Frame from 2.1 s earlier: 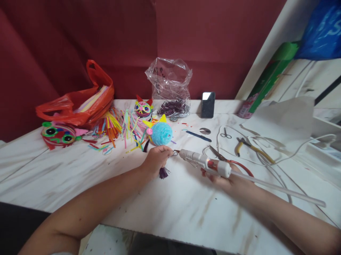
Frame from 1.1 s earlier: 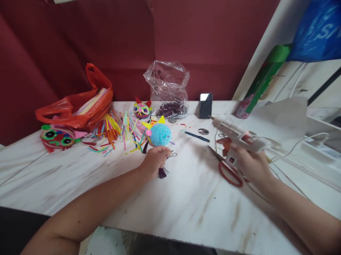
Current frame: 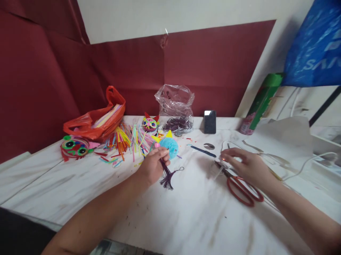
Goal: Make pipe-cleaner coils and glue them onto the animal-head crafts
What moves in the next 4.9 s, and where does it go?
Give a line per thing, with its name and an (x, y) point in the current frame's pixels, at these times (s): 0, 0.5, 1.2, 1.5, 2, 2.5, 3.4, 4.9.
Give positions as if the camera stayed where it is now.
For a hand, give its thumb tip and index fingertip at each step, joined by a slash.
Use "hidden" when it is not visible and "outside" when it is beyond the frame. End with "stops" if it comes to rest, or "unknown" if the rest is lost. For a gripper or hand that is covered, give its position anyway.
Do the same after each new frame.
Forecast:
blue animal-head craft with yellow ears: (169, 147) (169, 147) (166, 149) (170, 149) (174, 153) (173, 155) stops
dark purple tassel: (165, 166) (162, 167) (154, 166) (156, 166) (158, 167) (158, 168) stops
left hand: (168, 152)/(165, 151) (166, 150)/(164, 152) (156, 152)/(156, 153) (160, 151)/(160, 152) (162, 148)/(162, 149) stops
right hand: (225, 156)/(222, 155) (183, 148)/(183, 148) (174, 148)/(175, 149) (174, 148)/(174, 148) (181, 155)/(182, 151) (180, 157)/(183, 153) (181, 159)/(184, 155) (183, 154)/(181, 154)

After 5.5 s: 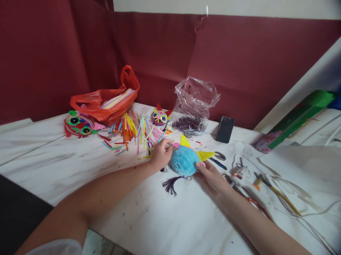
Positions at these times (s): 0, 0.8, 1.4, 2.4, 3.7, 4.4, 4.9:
left hand: (171, 147)/(173, 145) (175, 146)/(172, 145) (172, 143)/(173, 146) (174, 149)/(173, 149) (175, 148)/(173, 149) (178, 149)/(177, 149) (175, 148)/(176, 147)
right hand: (197, 161)/(192, 159) (194, 164)/(190, 159) (194, 164)/(191, 159) (194, 164)/(192, 163) (197, 162)/(192, 159) (178, 147)/(178, 137) (180, 149)/(181, 138)

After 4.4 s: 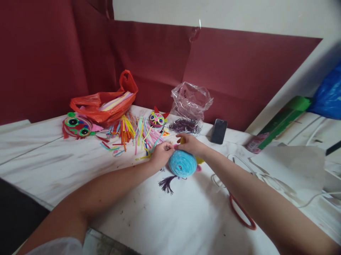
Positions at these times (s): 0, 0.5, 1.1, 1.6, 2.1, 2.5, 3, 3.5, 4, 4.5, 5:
blue animal-head craft with yellow ears: (183, 163) (184, 165) (184, 166) (183, 167) (183, 169) stops
left hand: (175, 150)/(174, 150) (172, 149)/(172, 147) (176, 151)/(174, 149) (175, 151)/(174, 149) (175, 149)/(174, 149) (177, 153)/(176, 150) (177, 152)/(176, 150) (173, 154)/(176, 151) (171, 160)/(176, 157) (174, 159)/(172, 159) (173, 150)/(172, 153)
right hand: (175, 147)/(175, 138) (177, 149)/(177, 139) (179, 149)/(178, 141) (179, 147)/(177, 143) (180, 146)/(178, 142) (183, 147)/(180, 142) (183, 146)/(181, 142) (186, 148)/(188, 140) (180, 157)/(186, 145) stops

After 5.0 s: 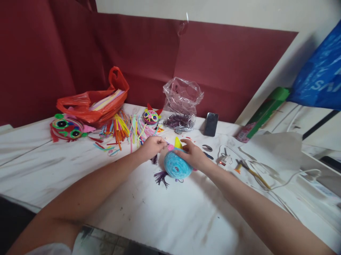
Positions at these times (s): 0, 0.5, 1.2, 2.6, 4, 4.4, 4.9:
dark purple tassel: (155, 159) (156, 164) hidden (161, 164) (161, 163) (158, 162) hidden
left hand: (167, 145)/(167, 148) (167, 149)/(167, 151) (167, 150)/(167, 152) (170, 151)/(169, 147) (170, 152)/(169, 147) (171, 152)/(171, 149) (178, 167)/(180, 154)
right hand: (174, 151)/(180, 141) (174, 151)/(179, 141) (171, 147)/(176, 136) (171, 148)/(176, 137) (176, 154)/(171, 151) (177, 154)/(174, 149) (185, 175)/(190, 152)

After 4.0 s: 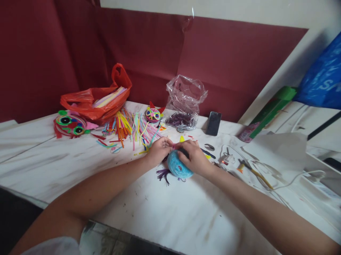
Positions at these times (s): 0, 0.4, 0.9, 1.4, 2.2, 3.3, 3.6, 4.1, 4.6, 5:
blue animal-head craft with yellow ears: (181, 164) (182, 163) (187, 163) (192, 152) (198, 136) (197, 139) (195, 139) (194, 140) (196, 139) (184, 147)
dark purple tassel: (164, 161) (162, 160) hidden hidden (179, 161) (181, 161) (181, 161) (180, 163) (184, 161) (173, 165)
left hand: (173, 150)/(172, 145) (174, 150)/(174, 147) (181, 166)/(183, 153) (186, 165)/(182, 141) (180, 142)/(177, 139) (180, 148)/(176, 148) (179, 144)/(177, 145) (179, 142)/(176, 147) (179, 152)/(178, 136) (176, 156)/(176, 147)
right hand: (179, 153)/(175, 149) (181, 152)/(178, 147) (188, 173)/(193, 151) (197, 163)/(199, 151) (189, 149)/(211, 128) (189, 149)/(210, 131) (188, 150)/(209, 132) (187, 151)/(207, 133) (189, 150)/(208, 132) (182, 156)/(193, 141)

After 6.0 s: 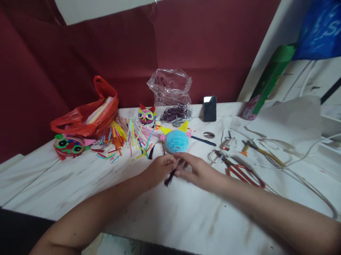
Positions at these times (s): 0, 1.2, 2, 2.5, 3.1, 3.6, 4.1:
white hot glue gun: (228, 144) (228, 144) (228, 144) (228, 144) (234, 142) (211, 171) (208, 175)
dark purple tassel: (170, 177) (164, 179) (166, 193) (166, 192) (165, 191) (164, 186) (164, 185)
left hand: (179, 165)/(176, 169) (173, 161)/(172, 164) (183, 173)/(178, 177) (180, 171)/(177, 176) (178, 168)/(177, 170) (173, 163)/(172, 165) (173, 164)/(174, 166)
right hand: (178, 168)/(173, 159) (187, 166)/(183, 167) (185, 170)/(185, 176) (221, 143)/(221, 144) (238, 150)/(241, 152) (214, 184)/(206, 181) (211, 186)/(206, 186)

